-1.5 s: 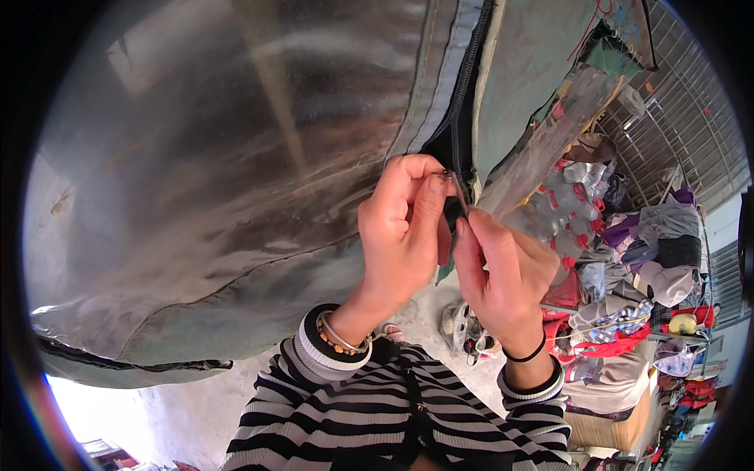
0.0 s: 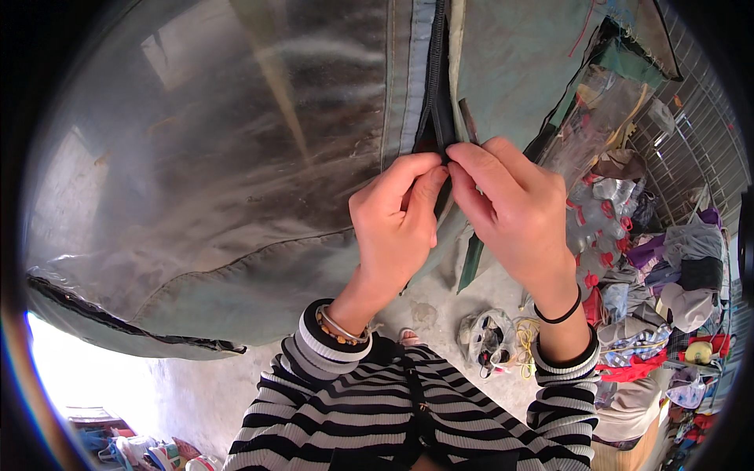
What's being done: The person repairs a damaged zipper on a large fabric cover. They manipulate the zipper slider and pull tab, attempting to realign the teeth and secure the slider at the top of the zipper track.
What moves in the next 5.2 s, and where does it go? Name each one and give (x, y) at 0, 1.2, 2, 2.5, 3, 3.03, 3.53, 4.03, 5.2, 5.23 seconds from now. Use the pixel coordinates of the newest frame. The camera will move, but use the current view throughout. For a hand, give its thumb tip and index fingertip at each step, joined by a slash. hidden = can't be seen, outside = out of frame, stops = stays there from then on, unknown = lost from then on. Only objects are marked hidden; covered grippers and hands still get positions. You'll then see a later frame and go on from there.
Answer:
flat metal blade: (468, 122) (479, 136) (485, 130) (485, 131) (476, 124) (475, 123) (502, 258) (434, 302) hidden hidden
large green fabric cover with zipper and clear window: (395, 94) (387, 102) (378, 106) (353, 97) (336, 109) (331, 105) (311, 179) (350, 225) (264, 206) (257, 199)
left hand: (441, 169)/(441, 164) (434, 181)/(436, 174) (446, 187)/(443, 178) (432, 173)/(435, 173) (414, 206)/(417, 201) (410, 216)/(413, 210) (395, 302)/(394, 298) (394, 295)/(388, 293) (390, 268)/(381, 256) (391, 260)/(380, 251)
right hand: (461, 172)/(461, 154) (454, 191)/(461, 165) (462, 169)/(468, 165) (463, 170)/(469, 166) (458, 162)/(459, 157) (456, 161)/(456, 155) (498, 264)/(489, 265) (432, 303)/(428, 304) (447, 328)/(448, 330) (449, 329)/(450, 330)

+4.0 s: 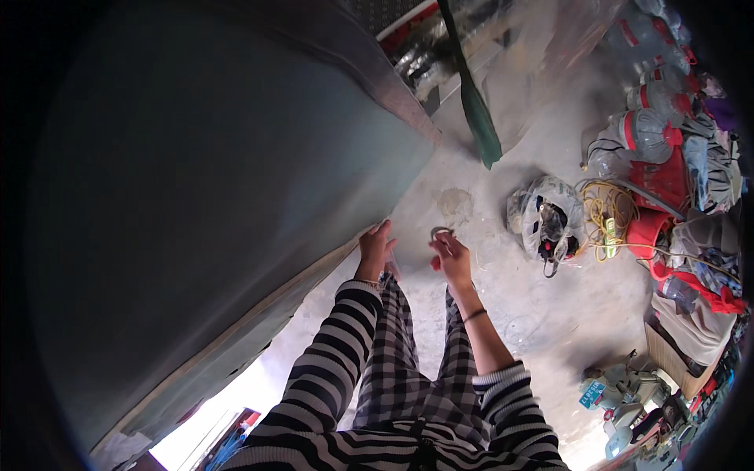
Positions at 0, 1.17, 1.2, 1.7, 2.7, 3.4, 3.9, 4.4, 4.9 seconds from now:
metal zipper slider with pull tab: hidden (184, 459) outside hidden hidden hidden hidden hidden hidden
large green fabric cover with zipper and clear window: (212, 235) (100, 389) (95, 383) (49, 307) hidden hidden hidden hidden hidden
left hand: (388, 223)/(382, 219) (183, 462)/(167, 446) outside/(153, 463) unknown
right hand: (434, 238)/(431, 236) (480, 246)/(481, 248) (483, 245)/(485, 246) (497, 258)/(499, 262) unknown

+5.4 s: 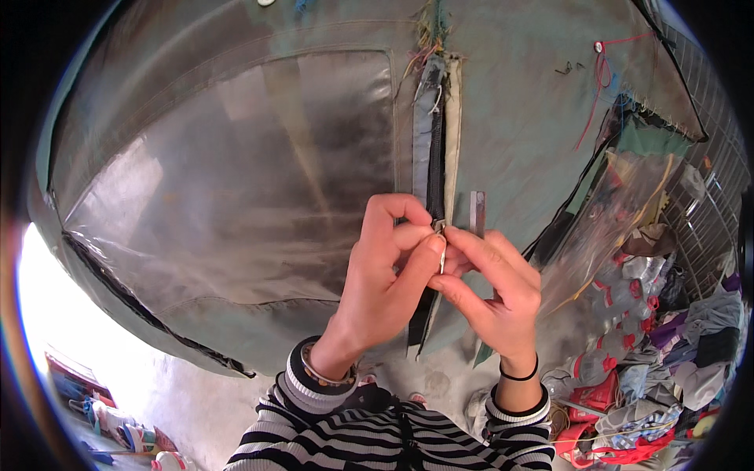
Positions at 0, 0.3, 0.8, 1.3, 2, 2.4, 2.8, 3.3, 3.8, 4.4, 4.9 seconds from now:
flat metal blade: (477, 213) (495, 208) (502, 200) (498, 200) (508, 207) (503, 206) (502, 206) (501, 206) (501, 205) (527, 171) (512, 211)
metal zipper slider with pull tab: (441, 230) (444, 234) (452, 228) (449, 229) (459, 232) (457, 231) (456, 230) (455, 231) (454, 233) (471, 202) (459, 232)
large green fabric cover with zipper and clear window: (402, 177) (396, 184) (396, 187) (395, 191) (400, 192) (399, 197) (400, 195) (402, 176) (404, 170) (397, 189) (368, 188)
left hand: (430, 237)/(418, 223) (403, 247)/(387, 231) (405, 258)/(389, 242) (395, 261)/(416, 234) (396, 286)/(408, 280) (389, 301)/(396, 300) (391, 293)/(394, 292) (398, 240)/(406, 235) (388, 227)/(400, 224) (373, 266)/(403, 254) (339, 265)/(373, 248)
right hand: (429, 282)/(447, 228) (473, 245)/(471, 233) (485, 233)/(479, 224) (481, 236)/(478, 225) (490, 237)/(483, 230) stops

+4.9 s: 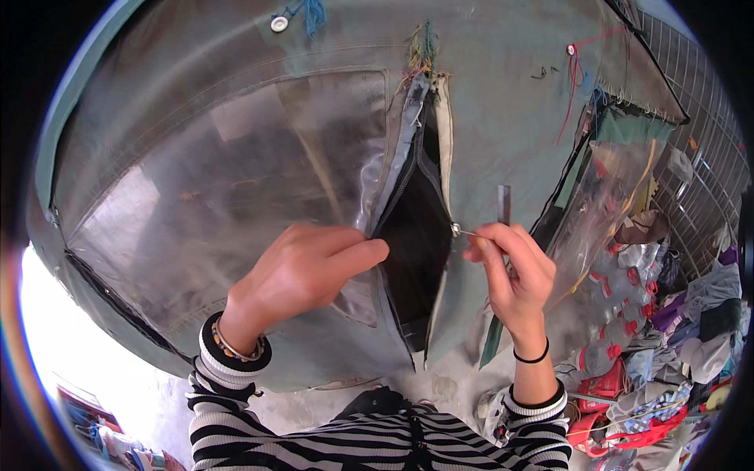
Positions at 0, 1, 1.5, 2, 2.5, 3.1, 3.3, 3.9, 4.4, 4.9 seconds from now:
flat metal blade: (504, 206) (497, 190) (496, 79) (526, 108) (520, 112) (530, 127) (519, 117) (501, 113) (507, 112) (483, 75)
metal zipper slider with pull tab: (457, 230) (450, 223) (434, 126) (459, 134) (454, 137) (468, 139) (460, 135) (447, 138) (452, 140) (423, 112)
large green fabric cover with zipper and clear window: (371, 194) (390, 195) (399, 199) (377, 148) (373, 132) (377, 78) (368, 78) (378, 161) (401, 198) (388, 203)
left hand: (348, 268)/(380, 248) (425, 252)/(410, 236) (453, 247)/(436, 254) (409, 189)/(382, 195) (372, 170)/(397, 149) (401, 116)/(391, 108) (386, 118)/(376, 106) (387, 96)/(380, 90) (398, 113)/(400, 96) (388, 114)/(387, 97)
right hand: (480, 239)/(479, 233) (474, 226)/(473, 218) (462, 126)/(469, 118) (487, 140)/(488, 128) (483, 145)/(483, 135) (491, 154)/(492, 142) (486, 147)/(486, 136) (470, 147)/(470, 136) (478, 148)/(476, 137) (452, 113)/(456, 102)

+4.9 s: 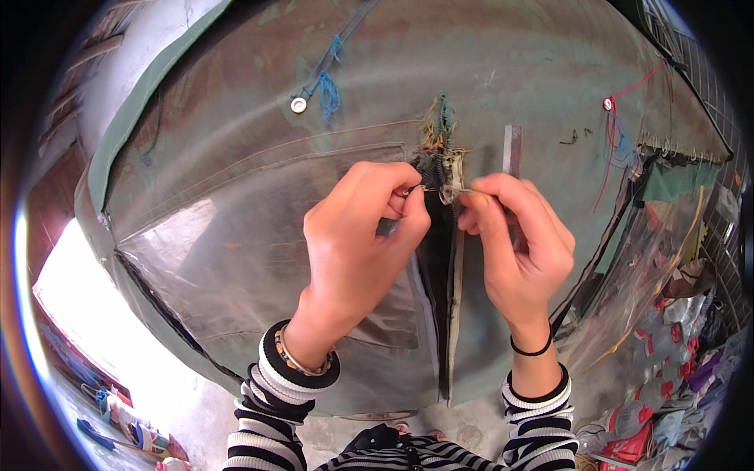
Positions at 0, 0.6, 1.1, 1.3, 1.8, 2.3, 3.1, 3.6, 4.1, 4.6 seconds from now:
flat metal blade: (511, 152) (521, 152) (494, 157) (497, 156) (482, 193) (444, 183) (429, 176) (427, 159) (436, 162) (431, 179)
metal zipper slider with pull tab: (449, 193) (458, 179) (445, 186) (445, 187) (439, 182) stops
large green fabric cover with zipper and clear window: (406, 283) (401, 267) stops
left hand: (416, 192)/(412, 178) (411, 194)/(409, 182) (416, 196)/(411, 182) (418, 197)/(410, 182) (417, 185)/(408, 171) (416, 181)/(408, 170) (414, 187)/(407, 176) (411, 189)/(409, 177) (421, 169)/(416, 158) (409, 179)/(404, 174)
right hand: (478, 193)/(481, 183) (471, 186)/(485, 180) (455, 202)/(469, 189) (459, 204)/(471, 190) (474, 224)/(488, 180) (429, 211)/(449, 201) (427, 202)/(438, 189) (422, 195)/(437, 177) (431, 189)/(446, 180) (429, 204)/(444, 189)

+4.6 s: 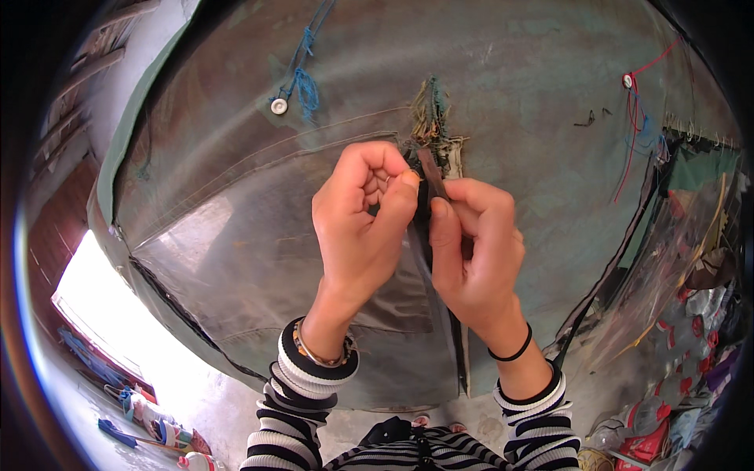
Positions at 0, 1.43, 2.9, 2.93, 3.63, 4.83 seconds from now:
flat metal blade: (431, 175) (490, 152) (515, 162) (518, 162) (501, 197) (444, 181)
metal zipper slider with pull tab: (438, 179) (438, 179) (443, 201) (442, 206) (439, 173) (434, 200)
large green fabric cover with zipper and clear window: (406, 271) (418, 283) (408, 266) stops
left hand: (409, 175)/(403, 171) (422, 191)/(411, 183) (428, 180)/(436, 158) (428, 180)/(439, 159) (431, 184)/(429, 171) (419, 187)/(419, 174)
right hand: (431, 203)/(446, 186) (473, 197)/(463, 161) (448, 193)/(496, 185) (446, 194)/(494, 188) (447, 214)/(466, 210) (446, 213)/(457, 186)

